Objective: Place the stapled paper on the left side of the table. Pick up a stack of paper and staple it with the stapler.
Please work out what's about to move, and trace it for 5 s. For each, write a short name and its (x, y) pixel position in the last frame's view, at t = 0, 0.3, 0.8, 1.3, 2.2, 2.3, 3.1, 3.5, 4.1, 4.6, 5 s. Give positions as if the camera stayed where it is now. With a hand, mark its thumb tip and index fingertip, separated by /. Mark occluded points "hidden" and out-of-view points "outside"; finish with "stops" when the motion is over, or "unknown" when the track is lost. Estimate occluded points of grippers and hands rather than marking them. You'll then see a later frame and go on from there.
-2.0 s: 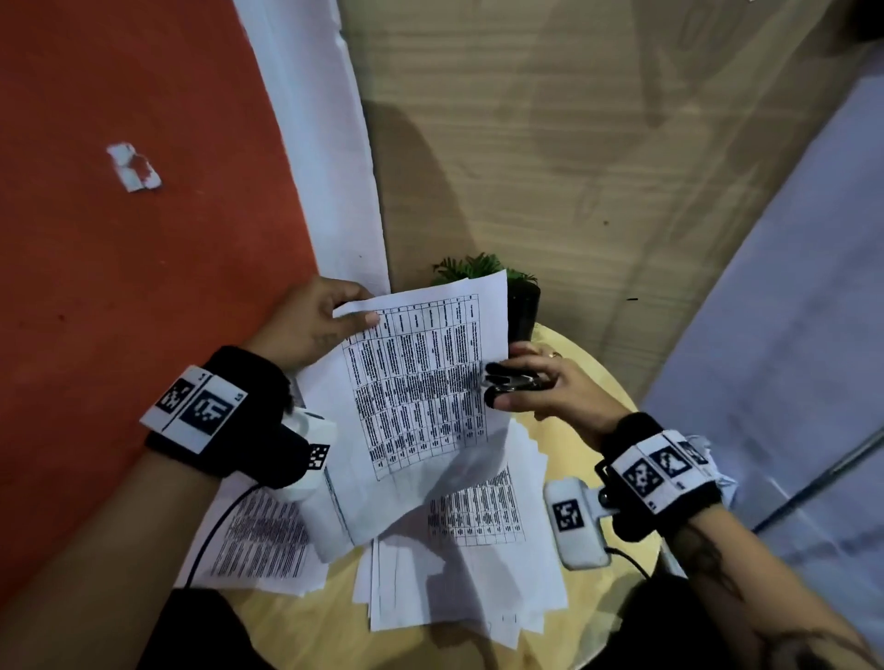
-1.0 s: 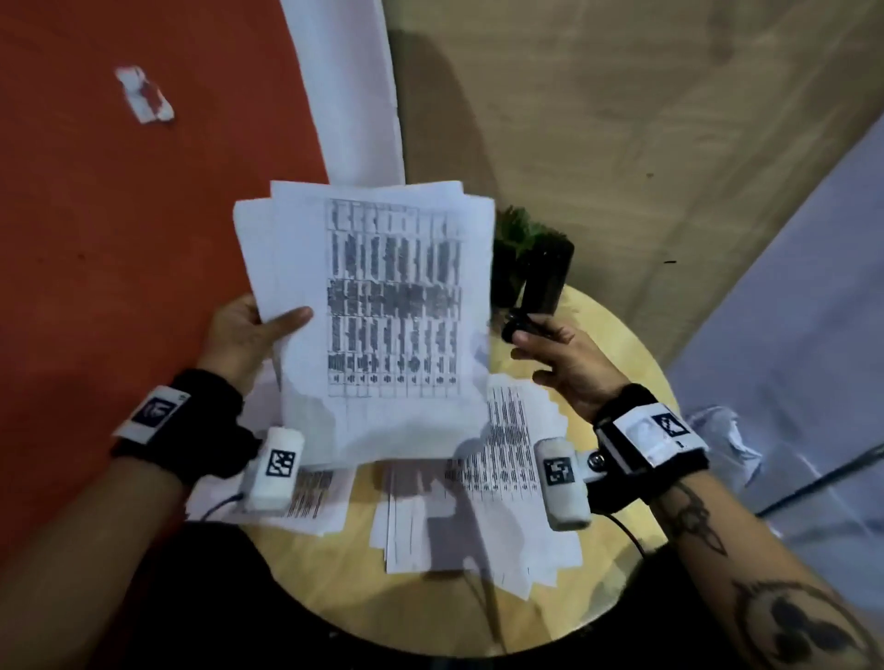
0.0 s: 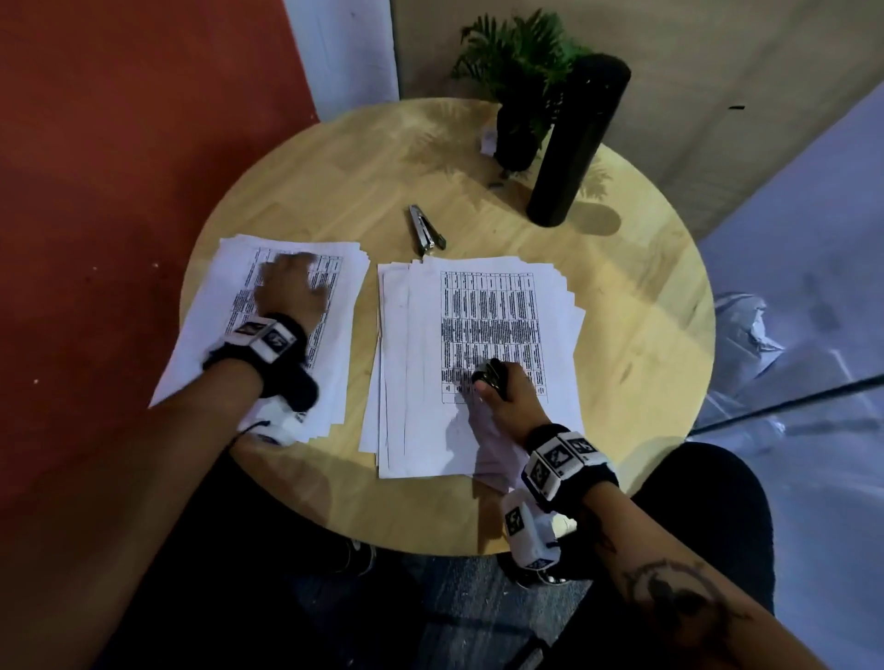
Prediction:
small black stapler-like tool: (492, 376) (491, 378) (492, 377) (552, 319) (639, 170) (660, 156) (813, 55) (803, 71) (823, 6) outside outside
set of printed paper sheets: (475, 352) (475, 352) (490, 344) (495, 305) (531, 147) (547, 123) outside (658, 53) (649, 9) (588, 42) hidden
left hand: (321, 286)/(310, 263) (412, 318)/(392, 322) (438, 320)/(414, 310) (424, 300)/(417, 279) (376, 130)/(255, 42) (402, 106)/outside outside outside outside outside outside
right hand: (478, 383)/(494, 370) (477, 383)/(494, 367) (477, 384)/(490, 371) (535, 321)/(548, 310) (686, 205)/(631, 157) (713, 202)/(651, 147) outside/(806, 41) outside/(791, 58) outside/(806, 7) outside outside

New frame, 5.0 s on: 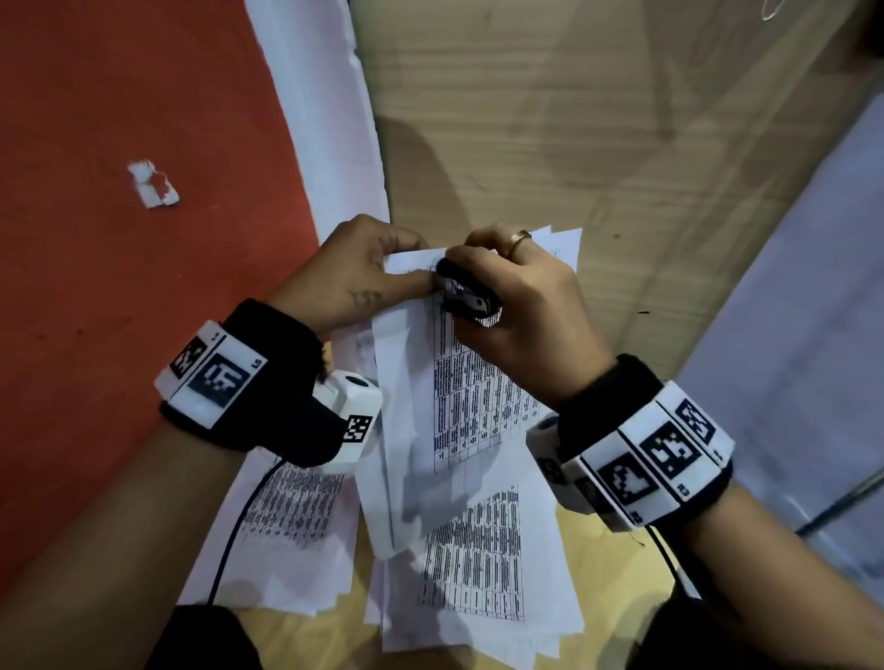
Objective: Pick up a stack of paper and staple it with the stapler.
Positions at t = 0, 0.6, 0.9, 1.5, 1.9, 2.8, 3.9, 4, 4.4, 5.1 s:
small black stapler-like tool: (468, 292) (474, 297) (479, 292) (511, 308) (490, 329) (496, 297) (472, 310) (473, 309) (489, 287) (511, 295)
set of printed paper sheets: (456, 380) (455, 386) (466, 379) (442, 336) (441, 375) (469, 366) (449, 391) (451, 391) (469, 362) (464, 350)
left hand: (455, 274)/(439, 283) (460, 296)/(448, 289) (448, 284)/(455, 281) (428, 272)/(419, 277) (426, 302)/(419, 310) (462, 300)/(450, 301) (455, 302)/(446, 310) (452, 303)/(450, 303) (453, 285)/(447, 278) (435, 279)/(428, 289)
right hand: (462, 310)/(449, 268) (461, 311)/(464, 287) (463, 303)/(452, 267) (482, 314)/(491, 299) (477, 357)/(466, 312) (468, 325)/(463, 278) (459, 324)/(450, 295) (458, 321)/(451, 286) (456, 305)/(462, 255) (475, 300)/(487, 282)

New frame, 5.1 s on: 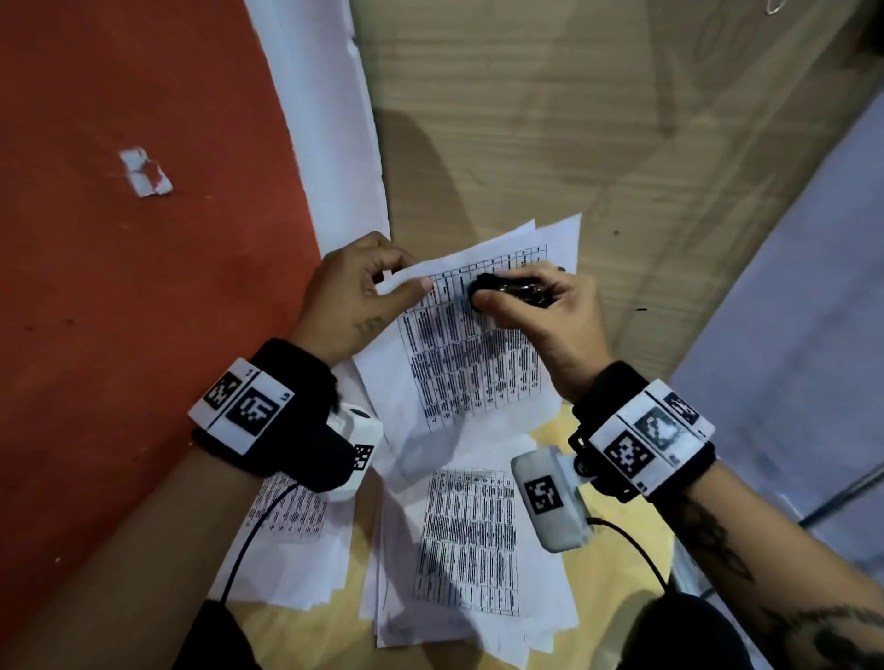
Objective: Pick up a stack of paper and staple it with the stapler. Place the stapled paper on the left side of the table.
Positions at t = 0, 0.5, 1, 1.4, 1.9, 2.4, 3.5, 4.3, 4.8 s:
small black stapler-like tool: (511, 290) (533, 363) (552, 328) (566, 292) (516, 459) (497, 511) (496, 513) (539, 423) (557, 376)
set of printed paper sheets: (463, 345) (435, 374) (462, 336) (465, 298) (308, 478) (327, 462) (282, 512) stops
set of printed paper sheets: (467, 539) (467, 539) (467, 539) (467, 539) (467, 539) (467, 539) (467, 500) (472, 430) (457, 374)
left hand: (434, 273)/(426, 282) (429, 295)/(416, 296) (353, 286)/(349, 282) (405, 323)/(380, 302) (272, 390)/(262, 383) (265, 469)/(252, 436) (437, 473)/(418, 480) (405, 416)/(408, 408) (408, 336)/(373, 256)
right hand: (474, 294)/(487, 277) (504, 382)/(507, 348) (554, 357)/(527, 320) (590, 314)/(547, 284) (502, 459)/(512, 451) (482, 503)/(491, 512) (485, 506)/(497, 513) (553, 441)/(531, 407) (592, 416)/(552, 360)

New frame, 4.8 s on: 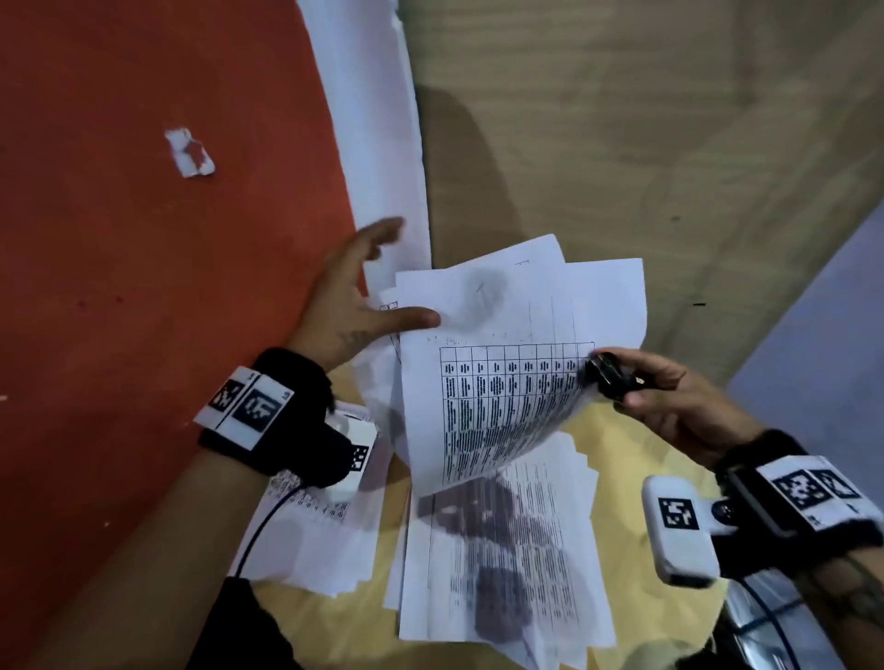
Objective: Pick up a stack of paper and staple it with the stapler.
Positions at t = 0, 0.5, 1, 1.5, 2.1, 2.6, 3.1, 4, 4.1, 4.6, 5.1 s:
small black stapler-like tool: (612, 374) (580, 367) (497, 332) (491, 319) (506, 316) (497, 324) (500, 326) (523, 304) (528, 298) (537, 296) (542, 355)
set of printed paper sheets: (504, 366) (492, 359) (451, 395) (461, 423) (470, 420) (457, 445) (452, 450) (471, 424) (475, 425) (471, 399) (461, 392)
left hand: (444, 323)/(410, 234) (435, 321)/(432, 314) (461, 316)/(446, 314) (470, 303)/(468, 325) (483, 292)/(479, 316) (474, 302)/(480, 320) (475, 312)/(468, 329) (484, 319)/(493, 310) (486, 311)/(494, 303) (488, 293)/(472, 303) (472, 319)/(473, 314)
right hand: (654, 422)/(605, 355) (608, 406)/(583, 346) (477, 349)/(489, 296) (491, 339)/(464, 291) (500, 336)/(473, 283) (501, 333)/(461, 295) (486, 328)/(463, 299) (482, 323)/(487, 274) (482, 314)/(493, 276) (497, 300)/(501, 290) (527, 371)/(527, 336)

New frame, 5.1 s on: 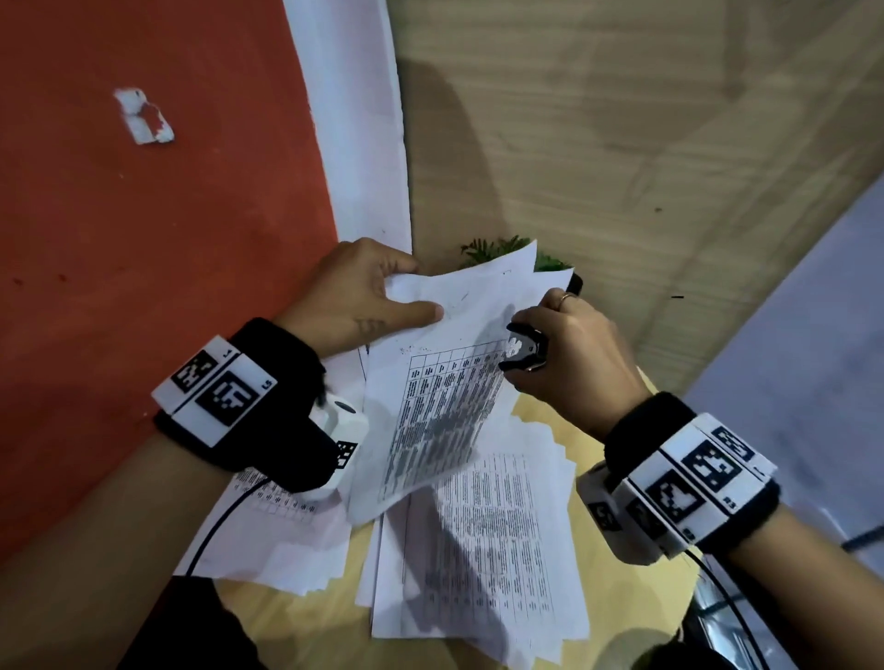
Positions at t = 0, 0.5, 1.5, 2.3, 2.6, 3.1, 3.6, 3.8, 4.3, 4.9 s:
small black stapler-like tool: (525, 347) (515, 319) (529, 288) (515, 296) (533, 282) (539, 273) (563, 367) (569, 349) (568, 332) (548, 345)
set of printed paper sheets: (439, 387) (441, 387) (470, 431) (454, 431) (474, 392) (467, 379) (450, 386) (443, 388) (451, 364) (380, 342)
left hand: (453, 307)/(454, 302) (456, 309)/(443, 303) (500, 277)/(507, 270) (502, 289)/(495, 275) (490, 269)/(494, 270) (497, 242)/(477, 252) (465, 267)/(457, 265) (442, 277)/(455, 270) (409, 271)/(409, 234) (315, 320)/(301, 291)
right hand: (509, 363)/(510, 326) (488, 357)/(474, 302) (517, 307)/(496, 249) (494, 302)/(478, 264) (498, 291)/(493, 243) (495, 273)/(515, 226) (526, 384)/(538, 350) (540, 378)/(541, 332) (596, 373)/(554, 313) (568, 372)/(537, 334)

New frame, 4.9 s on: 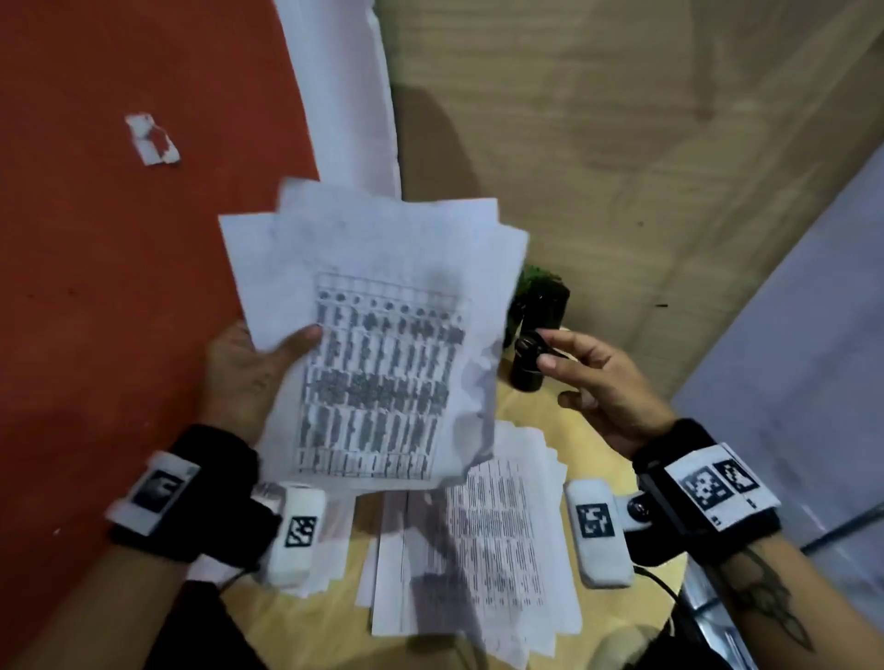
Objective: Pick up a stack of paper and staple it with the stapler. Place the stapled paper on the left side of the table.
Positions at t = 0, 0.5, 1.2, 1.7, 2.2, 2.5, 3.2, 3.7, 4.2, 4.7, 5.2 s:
small black stapler-like tool: (535, 347) (517, 500) (507, 519) (508, 522) (525, 432) (529, 393) (570, 324) (537, 327) (489, 326) (489, 316) (494, 325)
set of printed paper sheets: (380, 345) (281, 451) (273, 482) stops
set of printed paper sheets: (470, 536) (470, 536) (470, 536) (488, 492) (502, 466) (506, 442) (519, 389) (518, 381) (528, 423) (516, 422) (515, 423)
left hand: (319, 326)/(305, 300) (251, 410)/(230, 408) (420, 455)/(401, 441) (437, 483)/(409, 470) (436, 456)/(433, 447) (443, 449)/(442, 436) (459, 303)/(426, 230) (475, 286)/(476, 279) (494, 290)/(484, 269) (485, 288)/(483, 274) (463, 305)/(471, 296)
right hand: (551, 369)/(525, 338) (506, 498)/(504, 501) (500, 513)/(497, 513) (499, 519)/(494, 516) (508, 455)/(507, 415) (510, 414)/(503, 373) (542, 363)/(520, 302) (509, 347)/(512, 286) (481, 357)/(476, 302) (481, 345)/(474, 290) (476, 327)/(467, 296)

